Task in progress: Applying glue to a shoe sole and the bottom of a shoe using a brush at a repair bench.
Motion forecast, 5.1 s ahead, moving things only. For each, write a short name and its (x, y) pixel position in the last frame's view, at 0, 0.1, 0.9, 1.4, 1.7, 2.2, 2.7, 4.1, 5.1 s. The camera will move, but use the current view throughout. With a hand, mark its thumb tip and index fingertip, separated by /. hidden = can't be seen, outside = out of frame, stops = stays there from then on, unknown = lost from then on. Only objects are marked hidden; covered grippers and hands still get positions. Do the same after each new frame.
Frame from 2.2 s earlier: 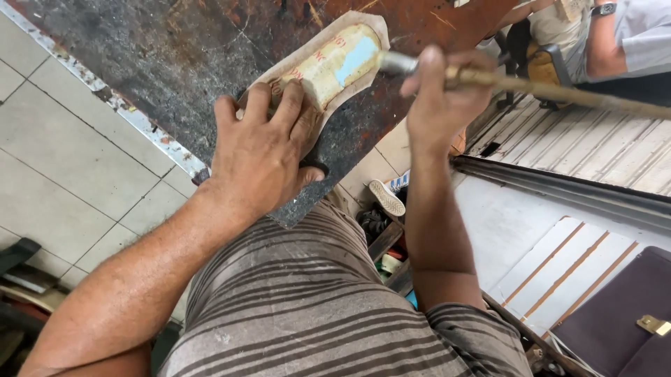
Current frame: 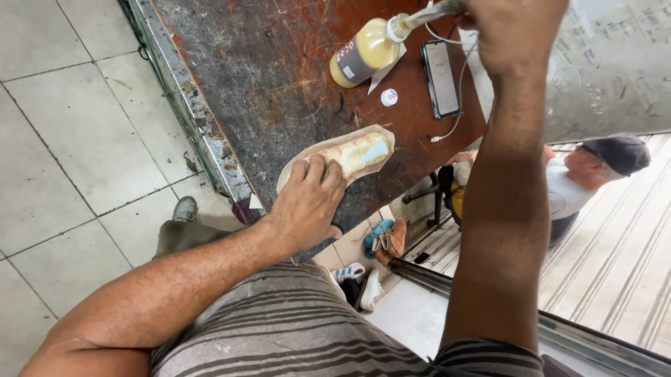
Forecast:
long wooden-handled glue brush: (449, 7) (447, 22) (434, 118) (438, 120) (443, 121) (424, 129) (453, 136) hidden (541, 18)
left hand: (343, 234)/(337, 173) (343, 235)/(336, 174) (345, 218)/(332, 176) (346, 241)/(337, 171) (345, 241)/(337, 170) (346, 243)/(340, 173) (347, 241)/(340, 172) (345, 245)/(341, 179) (350, 245)/(342, 181)

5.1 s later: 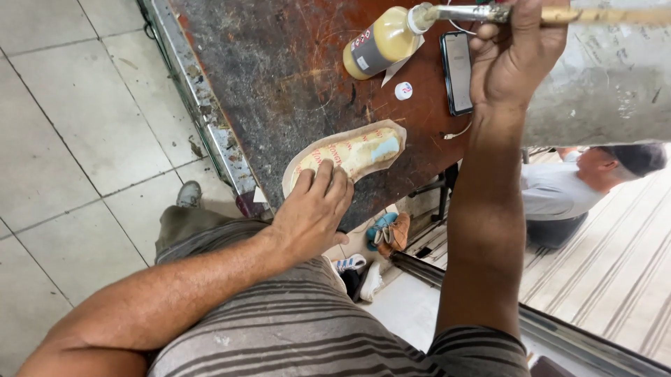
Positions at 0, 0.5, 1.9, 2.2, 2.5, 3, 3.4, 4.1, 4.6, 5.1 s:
long wooden-handled glue brush: (571, 16) (471, 138) (494, 130) (405, 119) (352, 122) (361, 126) (422, 129) (374, 127) (329, 126) hidden
cream shoe sole with red lettering and blue patch: (343, 158) (335, 155) (340, 155) (331, 165) (326, 173) (331, 164) (337, 153) (344, 150) (365, 142) (346, 145)
left hand: (350, 243)/(346, 177) (349, 215)/(345, 176) (336, 242)/(340, 185) (322, 217)/(344, 195) (337, 269)/(346, 203) (333, 238)/(344, 197) (329, 244)/(340, 186) (334, 253)/(338, 189) (341, 246)/(353, 201) (331, 191)/(348, 181)
right hand: outside/(517, 6) (408, 129)/(421, 126) (406, 122)/(414, 124) (349, 122)/(363, 122) (303, 134)/(305, 134) (329, 133)/(335, 142) (395, 122)/(418, 127) unknown

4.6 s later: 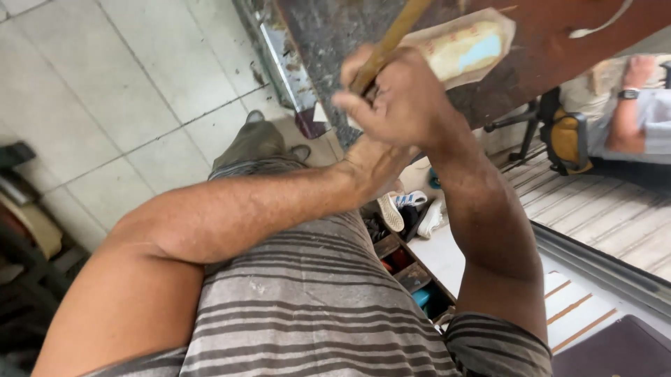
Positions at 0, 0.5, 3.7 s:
long wooden-handled glue brush: (398, 29) hidden (300, 238)
cream shoe sole with red lettering and blue patch: (440, 59) (416, 63) hidden
left hand: (403, 187)/(420, 135) (395, 122)/(415, 110) unknown
right hand: (341, 87)/(353, 84) outside (350, 124)/(341, 125)

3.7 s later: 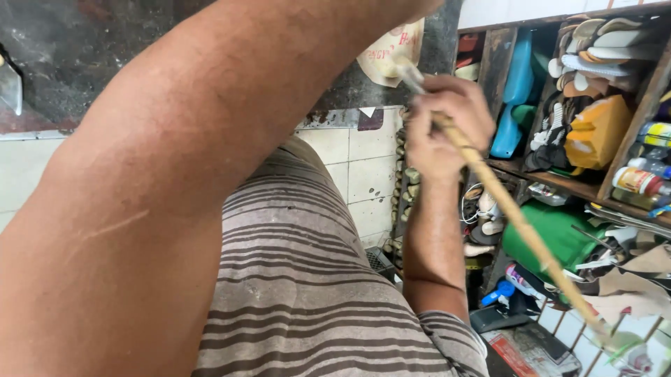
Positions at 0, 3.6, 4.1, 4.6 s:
long wooden-handled glue brush: (498, 194) (510, 119) (513, 111) (573, 26)
right hand: (421, 93)/(417, 101) (409, 116)/(412, 116) (412, 113)/(416, 109) (457, 16)/(467, 22)

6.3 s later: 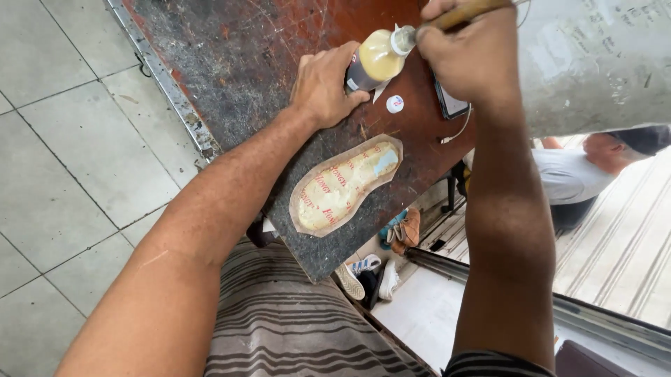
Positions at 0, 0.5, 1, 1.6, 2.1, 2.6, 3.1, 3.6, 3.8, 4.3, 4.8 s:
long wooden-handled glue brush: (477, 8) (559, 19) (496, 195) (489, 170) (486, 171) (441, 157) (492, 185) (433, 143) (431, 159) (398, 155) (449, 258)
cream shoe sole with red lettering and blue patch: (345, 183) (345, 183) (345, 183) (356, 172) (353, 169) (347, 170) (352, 172) (350, 169) (351, 171) (342, 174) (345, 175)
right hand: (428, 20)/(427, 16) (485, 19)/(490, 13) (460, 168)/(459, 167) (431, 150)/(439, 151) (434, 164)/(436, 161) (380, 158)/(384, 162) (439, 159)/(445, 164) (403, 142)/(405, 150) (374, 163)/(383, 166) (354, 157)/(366, 164) (379, 206)/(392, 223)

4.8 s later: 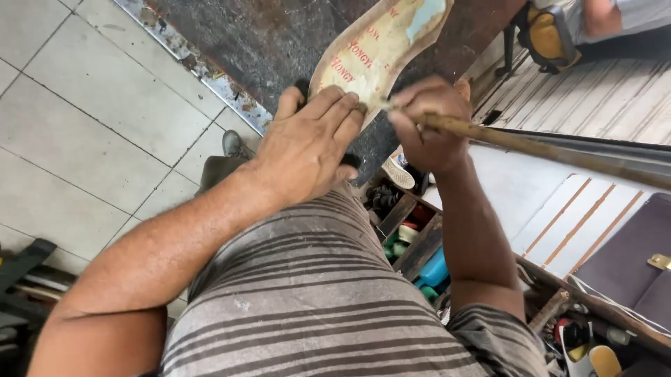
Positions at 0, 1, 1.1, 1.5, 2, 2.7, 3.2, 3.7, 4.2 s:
long wooden-handled glue brush: (519, 142) outside (637, 10) outside outside outside (505, 85) (507, 110) (513, 103)
cream shoe sole with red lettering and blue patch: (367, 58) (378, 51) (380, 46) (383, 39) (380, 55) (380, 67) stops
left hand: (361, 174)/(363, 109) (346, 175)/(362, 112) (347, 174)/(364, 111) (366, 119)/(371, 101) (329, 76)/(338, 86) (324, 116)/(324, 109) (319, 111)/(380, 36) (313, 102)/(391, 18) (327, 106)/(397, 14)
right hand: (416, 90)/(436, 111) outside outside unknown

